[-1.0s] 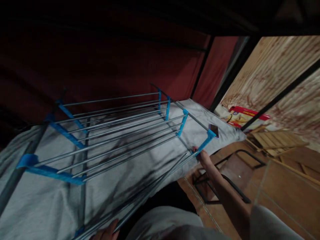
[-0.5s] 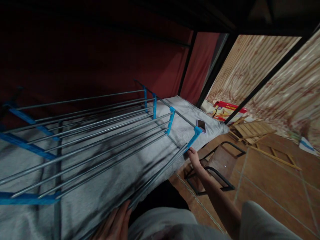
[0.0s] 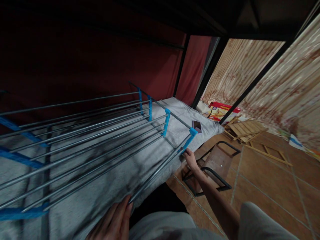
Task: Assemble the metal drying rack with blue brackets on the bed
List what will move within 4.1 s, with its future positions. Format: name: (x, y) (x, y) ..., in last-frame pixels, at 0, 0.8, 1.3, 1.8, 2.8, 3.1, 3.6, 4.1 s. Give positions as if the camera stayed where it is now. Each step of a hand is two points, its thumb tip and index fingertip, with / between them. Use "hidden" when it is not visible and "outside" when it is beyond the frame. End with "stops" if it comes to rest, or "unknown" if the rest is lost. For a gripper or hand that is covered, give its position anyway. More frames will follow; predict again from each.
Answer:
metal drying rack with blue brackets: (107, 148) (106, 148) (116, 151) (118, 153) (98, 154) (100, 155) (108, 153) (99, 167)
gray metal rod: hidden (145, 186) (139, 190) (138, 192) (134, 190) (136, 191) (125, 196) (133, 190)

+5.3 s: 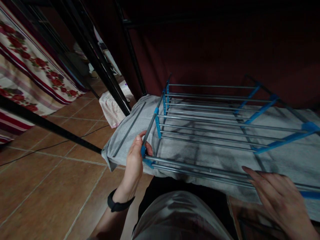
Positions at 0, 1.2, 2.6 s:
metal drying rack with blue brackets: (207, 132) (208, 124) (207, 127)
gray metal rod: (213, 169) (205, 162) (211, 164)
left hand: (139, 135)/(147, 133) (149, 130)/(148, 127) (146, 130)/(150, 128)
right hand: (252, 182)/(246, 169) (245, 174)/(238, 161) (244, 177)/(235, 165)

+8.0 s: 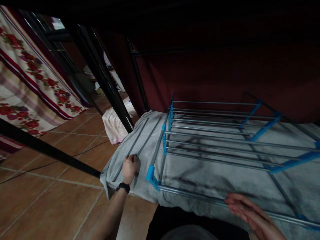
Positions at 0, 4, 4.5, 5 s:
metal drying rack with blue brackets: (213, 148) (216, 149) stops
gray metal rod: (145, 143) (148, 149) stops
gray metal rod: (134, 143) (233, 200) (225, 195) (227, 193)
left hand: (134, 158)/(134, 156) (212, 201)/(215, 194) (177, 191)/(176, 179) (155, 162)/(165, 172)
right hand: (243, 207)/(232, 200) outside/(275, 229) (241, 206)/(230, 195) (241, 204)/(230, 192)

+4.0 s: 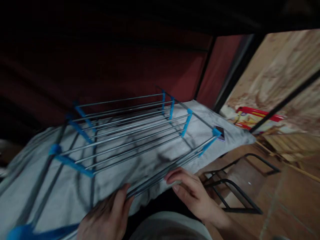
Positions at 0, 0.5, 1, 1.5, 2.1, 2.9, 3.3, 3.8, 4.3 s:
gray metal rod: (155, 179) (144, 183) (146, 179) (146, 179) (147, 178) (147, 179) (148, 179) (151, 177) (150, 177)
left hand: (128, 200)/(131, 189) outside/(26, 235) (10, 225)/(55, 218) (14, 222)/(54, 217) (12, 222)/(57, 214) (14, 220)/(56, 212) (17, 217)/(56, 211) (26, 214)/(52, 209) (17, 218)/(57, 211)
right hand: (172, 185)/(165, 184) (152, 183)/(145, 180) (153, 181)/(145, 177) (152, 181)/(146, 176) (151, 181)/(145, 176) (152, 180)/(144, 176) stops

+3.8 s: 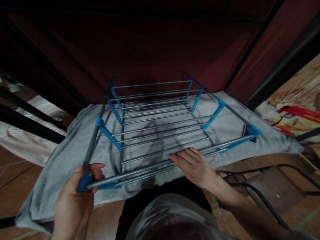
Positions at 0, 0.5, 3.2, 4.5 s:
thin metal rod: (165, 150) (165, 150) (158, 146) (161, 132)
left hand: (83, 166)/(98, 167) (79, 168)/(101, 170) (110, 151)/(115, 145) (112, 142)/(120, 146)
right hand: (174, 163)/(169, 157) (176, 164)/(168, 158) (170, 145)/(164, 145) (179, 130)/(171, 123)

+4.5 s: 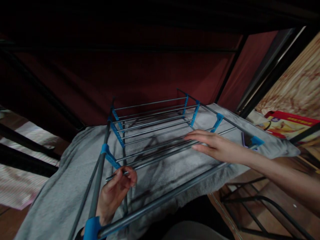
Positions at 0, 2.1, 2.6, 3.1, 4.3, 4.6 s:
thin metal rod: (173, 152) (155, 151) (163, 143) (164, 140) stops
right hand: (194, 150)/(183, 142) (158, 152)/(160, 145) (158, 148)/(160, 145) (155, 143)/(158, 142) stops

